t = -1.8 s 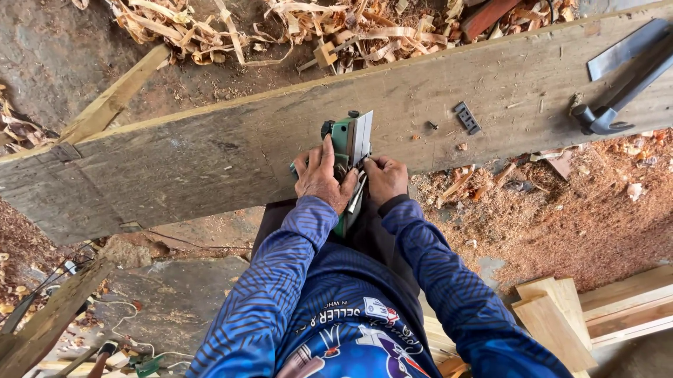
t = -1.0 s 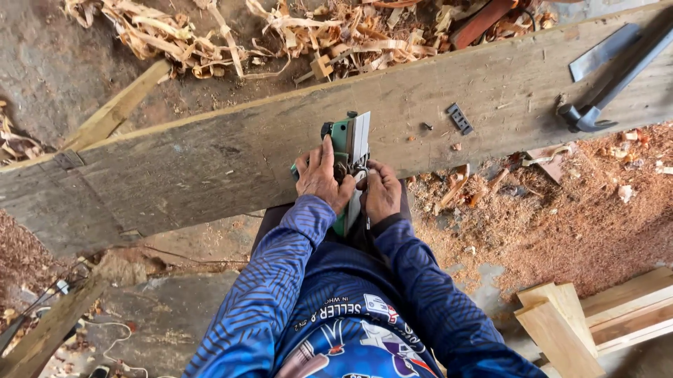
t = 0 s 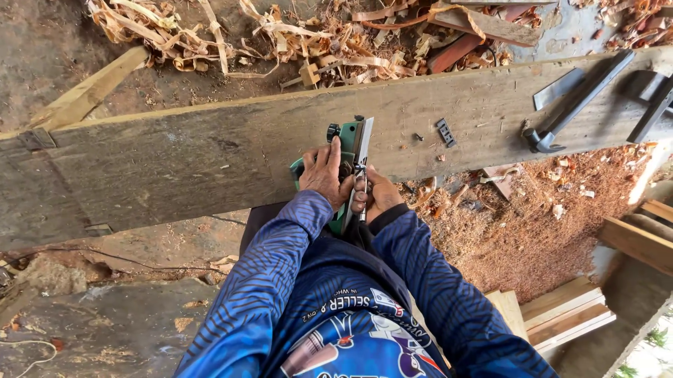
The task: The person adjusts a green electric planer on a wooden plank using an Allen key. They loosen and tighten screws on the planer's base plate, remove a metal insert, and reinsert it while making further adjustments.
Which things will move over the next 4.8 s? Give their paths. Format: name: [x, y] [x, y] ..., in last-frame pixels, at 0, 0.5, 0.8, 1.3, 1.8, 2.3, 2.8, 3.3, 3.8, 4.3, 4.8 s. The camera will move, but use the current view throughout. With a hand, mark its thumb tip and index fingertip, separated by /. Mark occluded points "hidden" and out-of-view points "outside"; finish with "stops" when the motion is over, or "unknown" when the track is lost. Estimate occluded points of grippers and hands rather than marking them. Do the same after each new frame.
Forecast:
L-shaped metal socket wrench: [364, 192] [352, 192] [352, 194] [357, 191] [361, 181] [361, 183] [355, 190] [363, 176] [364, 169] stops
right hand: [369, 167]/[362, 177] [367, 165]/[359, 184] [368, 166]/[352, 182] [370, 174]/[362, 185] [364, 181]/[360, 177] [362, 182]/[358, 187] [360, 173]/[363, 180] [368, 170]/[360, 196] [370, 166]/[368, 172] [365, 176]/[364, 165] [358, 172]/[360, 167]

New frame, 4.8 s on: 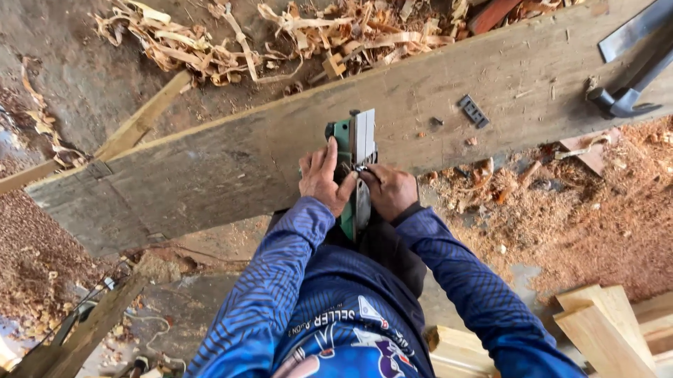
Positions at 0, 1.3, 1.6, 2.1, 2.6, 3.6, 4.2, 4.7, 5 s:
green electric planer: [350, 168] [352, 174] [351, 173] [350, 177] [368, 177] [357, 169] stops
L-shaped metal socket wrench: [364, 170] [366, 180] [363, 201] [447, 139] [499, 83] [515, 98] stops
left hand: [355, 182]/[332, 143] [354, 182]/[330, 143] [354, 181]/[330, 142] [351, 184]/[328, 145] [362, 178]/[363, 162] [377, 170]/[374, 171] [367, 168]/[360, 166] [359, 175]/[353, 171] [361, 171]/[355, 166]
right hand: [364, 175]/[367, 169] [374, 176]/[367, 166] [369, 176]/[365, 165] [450, 142]/[443, 139] [498, 97]/[506, 84] [371, 162]/[373, 158] [363, 158]/[367, 157] [366, 158]/[367, 157] [376, 156]/[377, 152]

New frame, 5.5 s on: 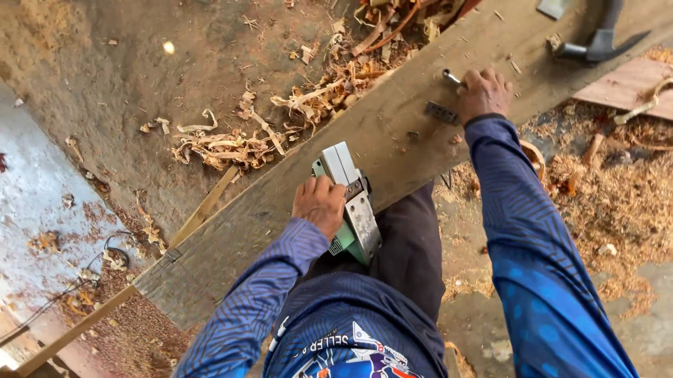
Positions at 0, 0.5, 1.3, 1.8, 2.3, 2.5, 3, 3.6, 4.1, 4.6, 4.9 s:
green electric planer: [346, 201] [341, 194] [332, 195] [332, 195] [332, 198] [331, 199] [331, 198] [332, 202] [332, 204] [339, 200] [345, 198]
L-shaped metal socket wrench: [453, 79] [364, 202] [352, 218] [347, 219] [345, 219] [354, 223] [347, 202] [353, 192] [462, 88] [467, 78] [476, 86]
left hand: [341, 202]/[338, 195] [336, 197]/[321, 179] [330, 201]/[319, 185] [331, 202]/[320, 187] [332, 205]/[320, 189] [331, 205]/[318, 190] [330, 204]/[318, 190] [331, 203]/[319, 189] [331, 204]/[323, 186] [336, 201]/[329, 182] [346, 196]/[343, 195]
right hand: [460, 88]/[465, 84] [370, 202]/[370, 208] [356, 206]/[348, 210] [352, 205]/[343, 210] [352, 206]/[340, 209] [360, 212]/[354, 217] [351, 204]/[353, 214] [362, 193]/[361, 195] [464, 101]/[460, 99] [461, 97]/[460, 94] [358, 182]/[362, 181]

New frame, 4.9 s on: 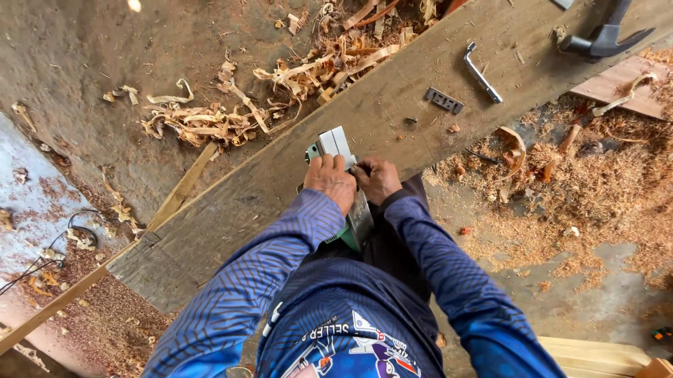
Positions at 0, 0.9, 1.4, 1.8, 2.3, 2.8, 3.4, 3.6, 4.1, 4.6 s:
left hand: [343, 184]/[340, 183] [346, 179]/[343, 175] [336, 192]/[331, 194] [339, 196]/[334, 189] [337, 194]/[332, 190] stops
right hand: [354, 170]/[357, 169] [354, 171]/[359, 171] [345, 179]/[350, 178] stops

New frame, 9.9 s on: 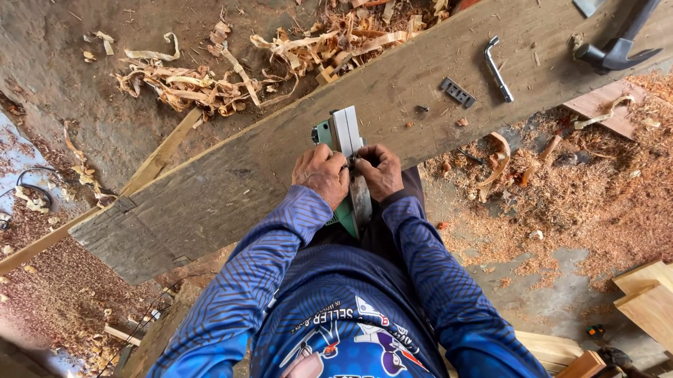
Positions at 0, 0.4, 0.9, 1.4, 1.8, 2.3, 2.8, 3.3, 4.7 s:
small dark bolt: [353, 161] [353, 156] [352, 159] [350, 158] [350, 157] hidden hidden hidden [424, 89]
left hand: [345, 169]/[340, 166] [346, 170]/[341, 165] [345, 170]/[341, 164] [345, 169]/[341, 165] [344, 169]/[340, 164] [344, 169]/[339, 165] [344, 168]/[340, 164] [344, 169]/[340, 166] [352, 190]/[335, 156]
right hand: [355, 157]/[356, 157] [354, 155]/[356, 159] [355, 159]/[357, 155] [352, 157]/[354, 157] [351, 159]/[353, 157] [352, 153]/[355, 160] [353, 151]/[357, 158] [407, 116]/[408, 113] [366, 144]/[366, 153]

